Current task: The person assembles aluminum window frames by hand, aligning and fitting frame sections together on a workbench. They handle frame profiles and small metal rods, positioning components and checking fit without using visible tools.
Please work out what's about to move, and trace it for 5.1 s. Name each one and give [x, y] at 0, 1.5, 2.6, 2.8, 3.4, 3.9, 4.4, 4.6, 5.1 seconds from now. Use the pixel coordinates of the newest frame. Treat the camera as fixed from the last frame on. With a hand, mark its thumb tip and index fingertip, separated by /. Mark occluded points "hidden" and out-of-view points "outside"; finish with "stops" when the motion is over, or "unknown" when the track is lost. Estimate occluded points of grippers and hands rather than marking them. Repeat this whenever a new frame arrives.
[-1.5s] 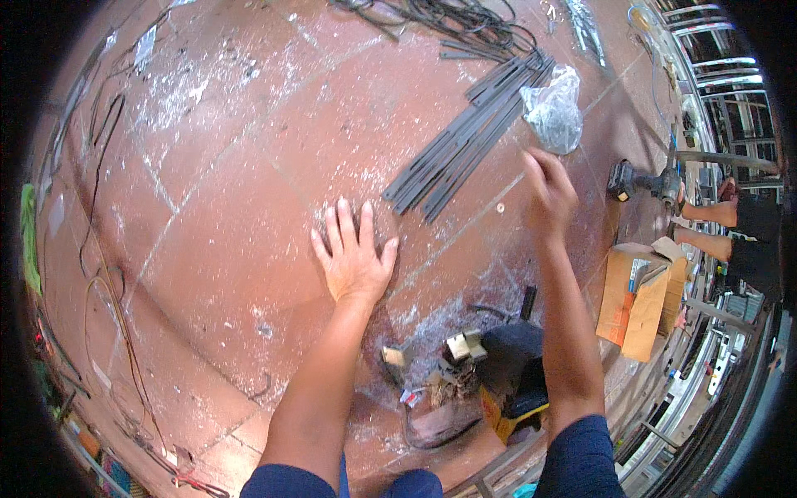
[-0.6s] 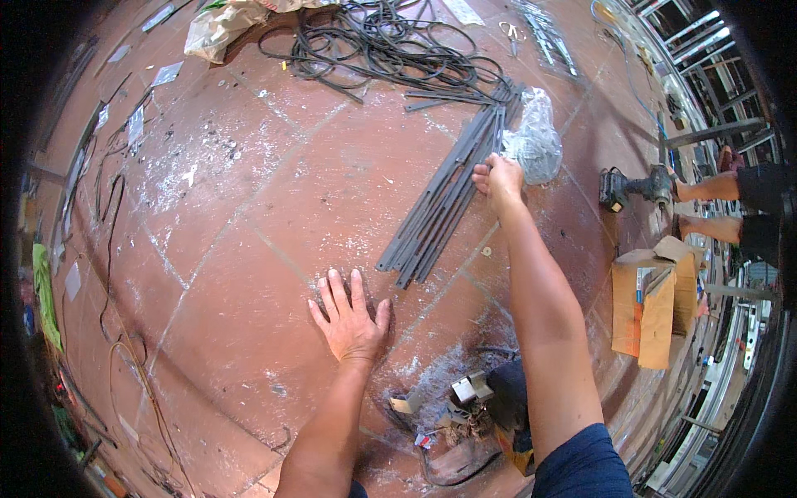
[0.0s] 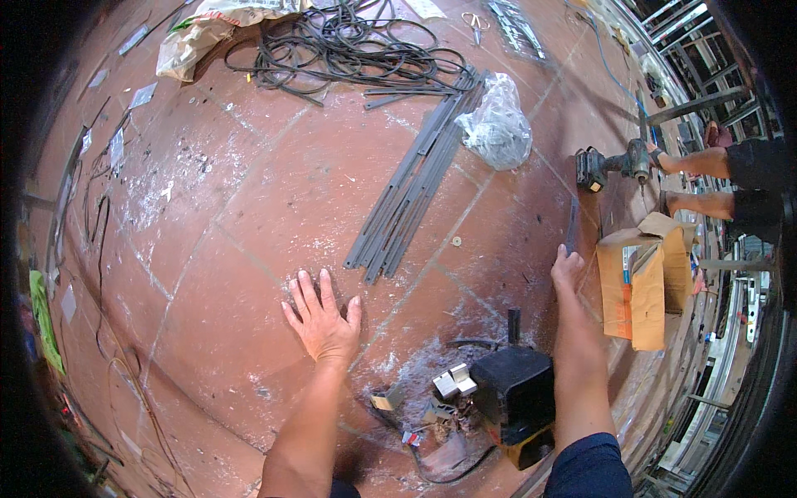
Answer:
slotted dark metal strip: [573, 227] [560, 237] [627, 299] [615, 305] [650, 297] [461, 232] [422, 262] [441, 190] [494, 239]
clear plastic bag of hardware: [497, 124] [497, 124] [497, 124] [497, 124] [497, 124] [497, 124] [497, 124] [491, 182] [503, 261]
left hand: [355, 302]/[323, 273] [325, 291]/[300, 264] [324, 286]/[300, 260] [330, 287]/[305, 259] [343, 294]/[312, 265] [348, 298]/[317, 268] stops
right hand: [562, 244]/[570, 256] [553, 257]/[554, 262] [615, 327]/[625, 319] [608, 336]/[617, 326] [639, 324]/[641, 314] [494, 232]/[502, 225] [455, 234]/[454, 216] [473, 211]/[472, 187] [515, 260]/[512, 245]

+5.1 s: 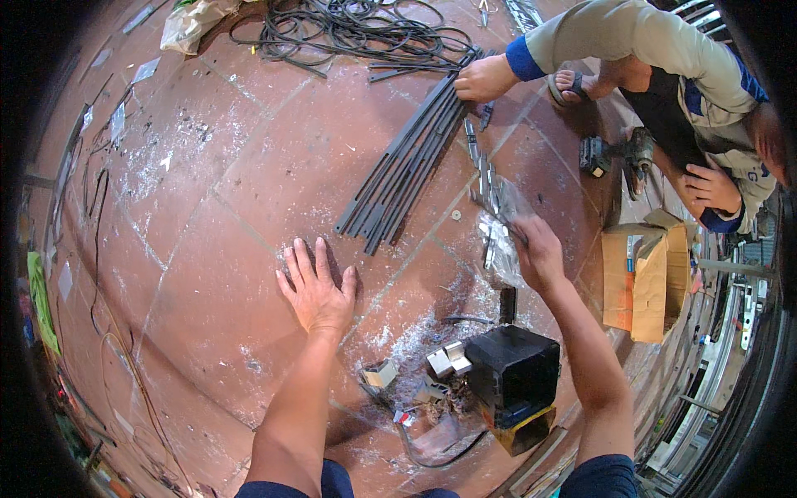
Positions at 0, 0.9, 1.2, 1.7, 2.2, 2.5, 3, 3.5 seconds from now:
slotted dark metal strip: [494, 215] [474, 146] [491, 163] [492, 164] [498, 150] [487, 151] [423, 405] outside
metal latch bolt: hidden hidden hidden hidden [483, 161] [478, 175] [396, 431] outside
clear plastic bag of hardware: [503, 237] [498, 252] [498, 252] [498, 252] [498, 252] [498, 252] hidden hidden
right hand: [516, 237]/[513, 222] [474, 161]/[486, 162] [483, 176]/[497, 182] [479, 179]/[500, 186] [475, 173]/[489, 181] [474, 182]/[483, 186] [402, 431]/[399, 425] outside

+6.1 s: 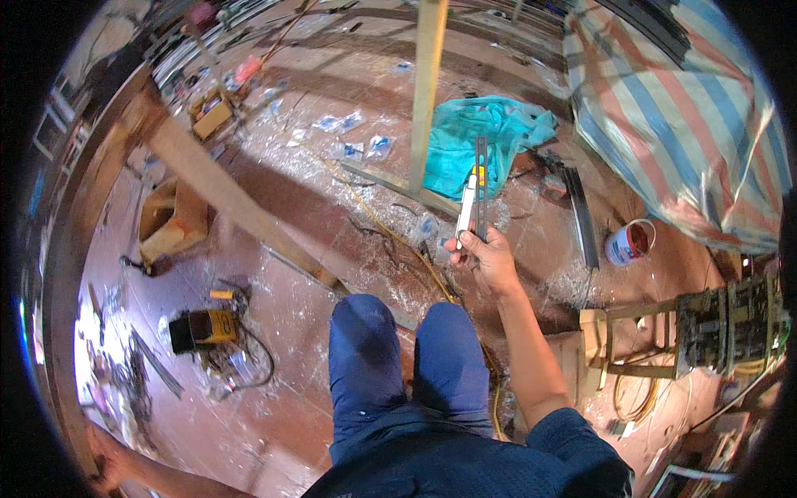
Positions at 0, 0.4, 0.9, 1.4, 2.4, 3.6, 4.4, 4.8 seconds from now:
slotted dark metal strip: [482, 189] [526, 181] [567, 200] [574, 176] [519, 102] hidden hidden hidden
metal latch bolt: [467, 209] [500, 190] [544, 206] [548, 191] [584, 219] hidden hidden hidden
right hand: [464, 231]/[461, 227] [504, 206]/[502, 209] [549, 225]/[541, 230] [554, 209]/[544, 210] [619, 198]/[605, 206] [476, 142]/[466, 154] [427, 141]/[427, 146] [462, 126]/[457, 130]

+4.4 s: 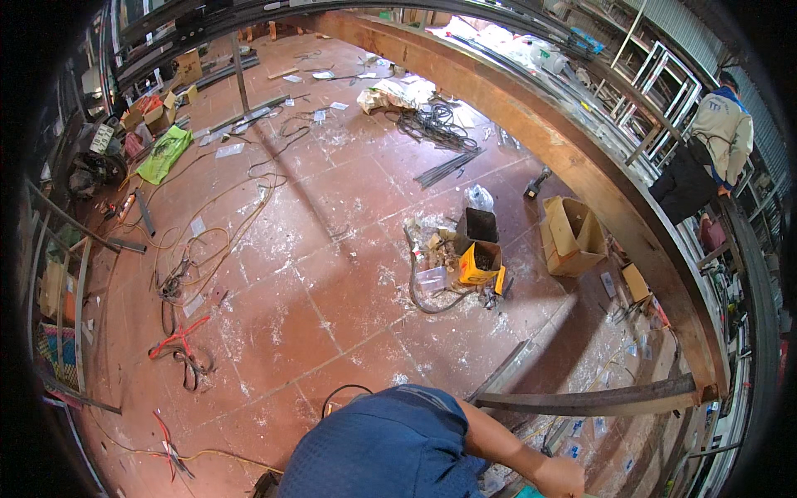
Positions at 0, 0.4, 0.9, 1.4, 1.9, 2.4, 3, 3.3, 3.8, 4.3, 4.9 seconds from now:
slotted dark metal strip: hidden hidden [601, 476] outside outside outside outside hidden hidden hidden hidden
left hand: outside [591, 477]/[595, 473] outside outside outside outside unknown

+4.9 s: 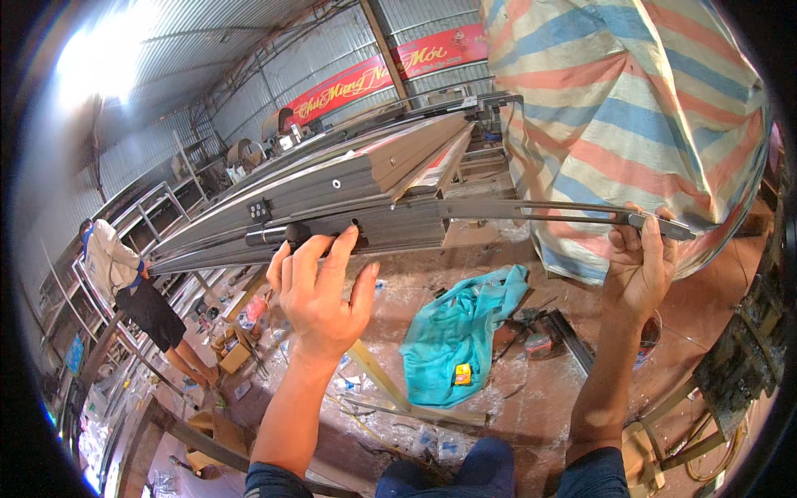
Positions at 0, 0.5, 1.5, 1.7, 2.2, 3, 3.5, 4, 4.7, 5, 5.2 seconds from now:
slotted dark metal strip: [538, 210] [533, 209] [461, 208] [405, 218] [360, 225] [364, 222] [358, 223] [391, 216] [376, 224] stops
metal latch bolt: [660, 227] [658, 223] [615, 201] [550, 200] [497, 205] [499, 202] [485, 206] [487, 202] [454, 212] stops
left hand: [369, 271]/[354, 233] [366, 270]/[352, 233] [369, 279]/[345, 246] [370, 287]/[346, 254] [363, 328]/[341, 295] [343, 359]/[323, 330] [326, 366]/[306, 340] [294, 299]/[252, 256] [282, 251]/[256, 219] [279, 249]/[248, 224] [279, 245]/[246, 226]
right hand: [653, 225]/[655, 204] [651, 221]/[653, 201] [600, 198]/[603, 177] [529, 203]/[534, 180] [468, 209]/[481, 187] [469, 202]/[476, 193] [472, 207]/[476, 198] [486, 197]/[525, 163] [497, 200]/[494, 186] stops

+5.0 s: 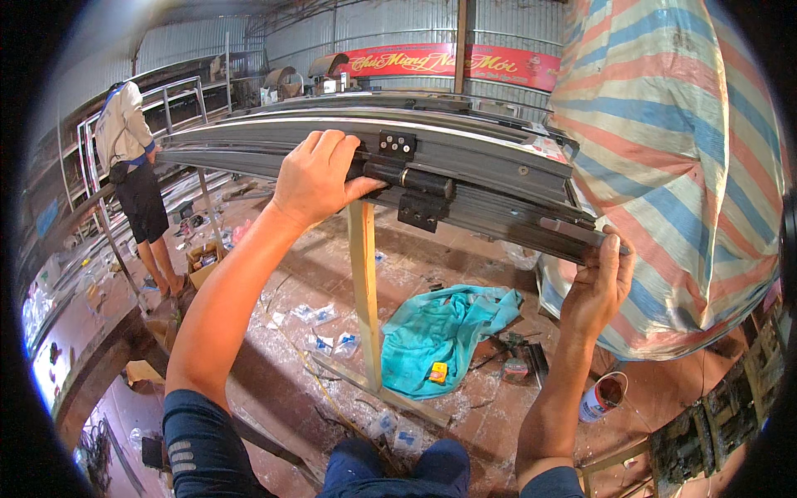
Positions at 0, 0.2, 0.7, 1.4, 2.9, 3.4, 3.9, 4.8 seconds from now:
metal latch bolt: [577, 233] [575, 230] [567, 230] [562, 226] [508, 208] [508, 208] hidden hidden
dark aluminum window frame with hinge: [421, 197] [420, 192] [431, 190] [433, 183] [437, 185] [435, 189] [426, 213] [433, 187]
left hand: [374, 185]/[354, 143] [378, 181]/[351, 144] [380, 173]/[346, 157] [384, 167]/[346, 162] [385, 169]/[341, 163] [392, 173]/[346, 166] [392, 187]/[344, 182] [382, 166]/[335, 165]
right hand: [615, 239]/[608, 227] [616, 239]/[609, 228] [612, 239]/[605, 218] [591, 249]/[613, 229] [565, 245]/[570, 230] [507, 256]/[533, 225] [459, 253]/[465, 223] [465, 238]/[486, 219]

